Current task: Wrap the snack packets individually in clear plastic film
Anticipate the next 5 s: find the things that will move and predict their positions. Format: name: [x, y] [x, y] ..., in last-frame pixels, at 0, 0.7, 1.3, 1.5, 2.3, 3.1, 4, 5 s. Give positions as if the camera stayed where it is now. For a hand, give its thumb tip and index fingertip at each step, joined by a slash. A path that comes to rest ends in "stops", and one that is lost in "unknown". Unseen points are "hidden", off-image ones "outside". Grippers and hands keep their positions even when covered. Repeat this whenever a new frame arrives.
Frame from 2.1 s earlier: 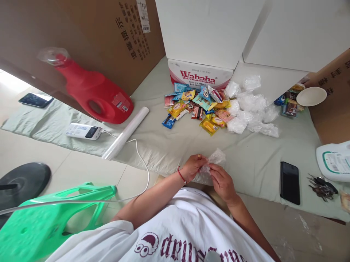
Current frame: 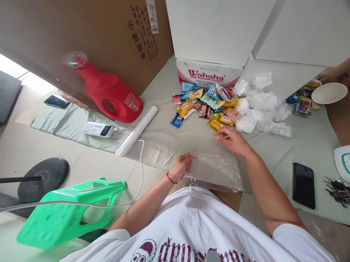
clear plastic film sheet: [216, 170] [205, 154] [198, 151] [202, 150] [220, 156] [219, 154] [202, 156] [191, 156]
pink snack packet: [232, 114] [232, 114] [232, 114] [232, 114] [232, 114] [232, 114] [232, 114] [244, 113]
left hand: [196, 152]/[197, 158] [188, 155]/[185, 152] [186, 152]/[190, 150] [190, 149]/[191, 144] [195, 141]/[194, 146] [196, 128]/[198, 136] [180, 136]/[179, 128] [196, 148]/[197, 137]
right hand: [217, 143]/[216, 137] [198, 132]/[199, 133] [220, 147]/[215, 144] [220, 161]/[214, 156] [217, 172]/[206, 168] [219, 172]/[208, 169] [182, 176]/[179, 165] [248, 112]/[245, 113]

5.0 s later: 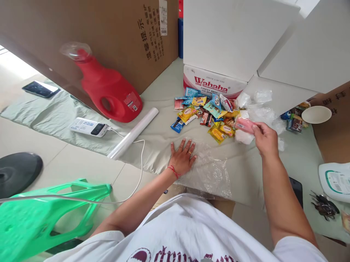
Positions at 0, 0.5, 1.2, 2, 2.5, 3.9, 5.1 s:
clear plastic film sheet: [207, 172] [207, 172] [207, 172] [207, 172] [204, 172] [200, 182] [187, 169]
pink snack packet: [245, 126] [199, 167] [201, 164] hidden hidden hidden hidden
yellow snack packet: [217, 135] [217, 135] [217, 132] [197, 163] [202, 165] [197, 162] [195, 159]
left hand: [196, 156]/[196, 144] [191, 153]/[195, 144] [190, 152]/[193, 143] [189, 163]/[195, 155] [195, 171]/[201, 166] [183, 177]/[194, 178] [182, 183]/[189, 165]
right hand: [250, 126]/[245, 126] [207, 165]/[205, 164] [218, 137]/[220, 130] [201, 169]/[199, 157] [202, 140]/[202, 138] [201, 173]/[192, 173] [199, 156]/[197, 157]

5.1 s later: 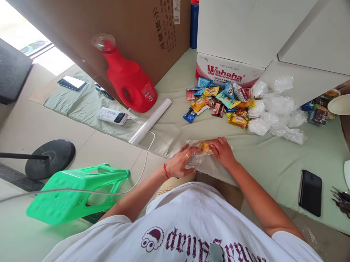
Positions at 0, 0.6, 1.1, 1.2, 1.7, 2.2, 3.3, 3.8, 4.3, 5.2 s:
clear plastic film sheet: [202, 151] [201, 149] [196, 147] [197, 148] [199, 148] [211, 149] [213, 153] [223, 149] [269, 149] [316, 133]
pink snack packet: hidden hidden hidden hidden hidden hidden hidden [225, 149] [274, 148] hidden
yellow snack packet: [207, 148] [206, 148] [204, 148] [205, 148] [203, 148] [210, 149] [212, 153] [220, 148] [264, 150] [312, 134]
left hand: [194, 168]/[201, 152] [198, 166]/[202, 158] [177, 135]/[177, 133] [185, 138]/[183, 129] [191, 143]/[188, 144] unknown
right hand: [211, 145]/[208, 146] [211, 145]/[208, 147] [210, 146]/[208, 148] [210, 146]/[208, 148] [210, 145]/[208, 148] [216, 142]/[212, 142] [223, 154]/[221, 155] [236, 156]/[227, 156] [288, 150]/[288, 148] unknown

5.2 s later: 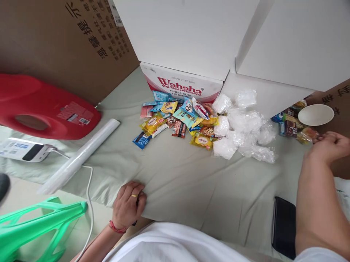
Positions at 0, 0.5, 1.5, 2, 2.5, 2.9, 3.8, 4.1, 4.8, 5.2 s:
clear plastic film sheet: [284, 152] [309, 140] stops
yellow snack packet: [282, 153] [308, 141] stops
clear plastic film sheet: hidden hidden [166, 214] [133, 200] [127, 196] [160, 218] [178, 203] [168, 197] [172, 195] [169, 202]
black smartphone: [285, 227] [285, 227] [285, 227] [295, 229] [306, 232] [306, 247] stops
left hand: [141, 191]/[145, 188] [140, 194]/[145, 193] [167, 217]/[172, 200] [134, 207]/[134, 190] [126, 208]/[124, 193] [160, 225]/[156, 229] [175, 209]/[176, 207] [165, 201]/[165, 200] [152, 185]/[151, 191] [151, 185]/[151, 191]

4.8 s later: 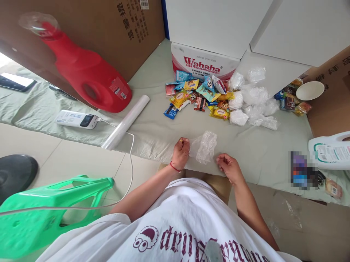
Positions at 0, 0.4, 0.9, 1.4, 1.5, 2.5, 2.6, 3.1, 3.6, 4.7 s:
clear plastic film sheet: [204, 147] [202, 152] [208, 148] [199, 147] [199, 149] [211, 148] [212, 148] [207, 151] [207, 154] [208, 143]
left hand: [190, 138]/[187, 145] [190, 138]/[187, 145] [181, 131]/[177, 138] unknown
right hand: [217, 157]/[218, 159] [211, 144]/[214, 147] [238, 149]/[240, 152] [206, 148]/[199, 148] [203, 147]/[198, 147] [216, 187]/[213, 191] [226, 170]/[223, 171] [233, 160]/[237, 152] [212, 135]/[215, 138] [214, 117]/[216, 115]

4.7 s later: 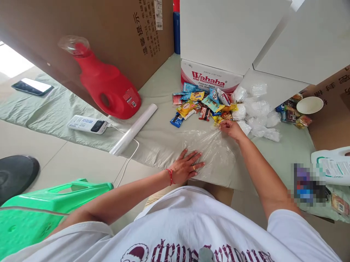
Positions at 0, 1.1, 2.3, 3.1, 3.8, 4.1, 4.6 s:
clear plastic film sheet: [211, 151] [205, 159] [205, 159] [205, 159] [205, 159] [205, 159] [202, 155]
brown snack packet: [205, 114] [205, 114] [204, 118] [199, 152] hidden hidden hidden
dark blue snack packet: [177, 120] [177, 120] [177, 120] [175, 123] [197, 150] stops
left hand: [197, 173]/[205, 164] [198, 147]/[195, 136] [193, 141]/[194, 132] [191, 140]/[194, 132] [190, 140]/[194, 131] [186, 141]/[189, 137] [194, 160]/[199, 156]
right hand: [218, 127]/[220, 125] [234, 142]/[232, 143] [205, 116]/[206, 118] [177, 119]/[172, 120] [199, 155]/[193, 144] [200, 154]/[195, 140] [197, 131]/[196, 131]

